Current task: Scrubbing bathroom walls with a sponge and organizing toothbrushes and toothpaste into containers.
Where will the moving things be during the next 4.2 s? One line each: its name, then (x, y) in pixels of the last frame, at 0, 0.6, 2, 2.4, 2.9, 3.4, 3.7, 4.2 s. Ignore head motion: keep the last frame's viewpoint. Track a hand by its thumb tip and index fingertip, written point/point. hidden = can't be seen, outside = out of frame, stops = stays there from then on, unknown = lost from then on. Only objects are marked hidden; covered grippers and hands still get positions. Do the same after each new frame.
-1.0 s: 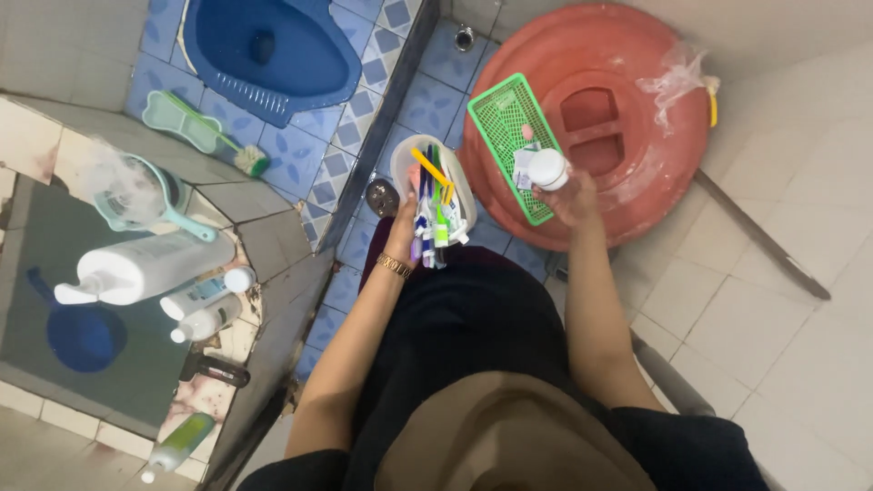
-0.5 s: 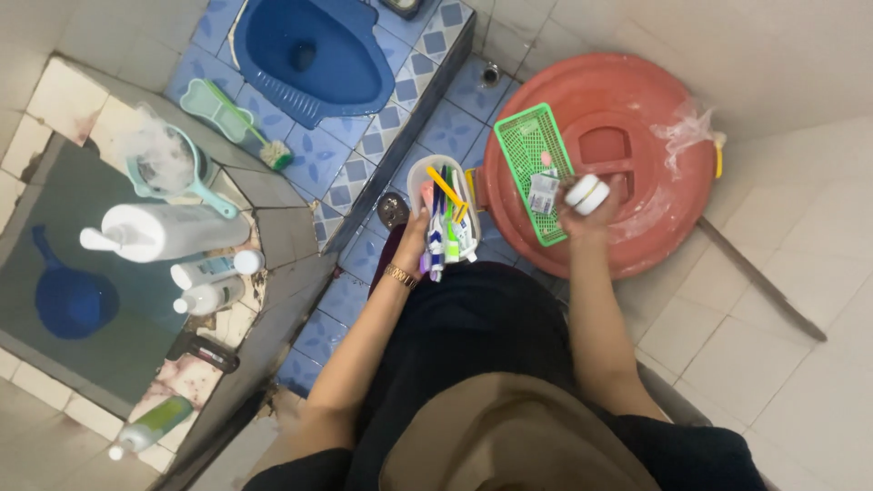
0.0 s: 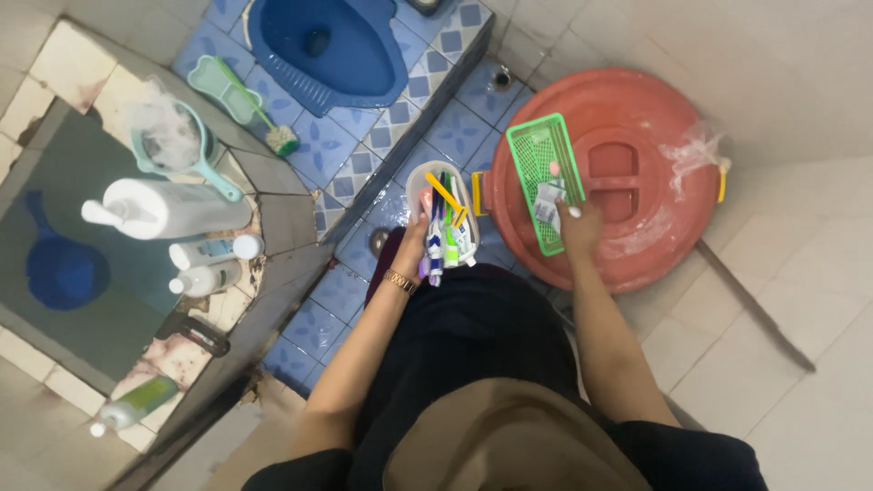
clear plastic container of toothbrushes and toothpaste: (443, 217) (309, 270) (117, 436) (110, 419) (109, 452) (132, 452) (128, 447) (78, 437)
small white bottle: (574, 213) (484, 265) hidden hidden hidden hidden hidden hidden
left hand: (423, 213)/(419, 201) (290, 276)/(272, 259) (119, 451)/(85, 467) (153, 417)/(113, 448) (133, 473)/(144, 472) (171, 436)/(170, 421) (179, 426)/(172, 413) (130, 431)/(125, 411)
right hand: (564, 203)/(575, 204) (353, 276)/(350, 227) (172, 418)/(131, 395) (137, 405)/(96, 397) (132, 435)/(111, 429) (114, 433)/(71, 460) (81, 427)/(54, 442) (22, 427)/(45, 417)

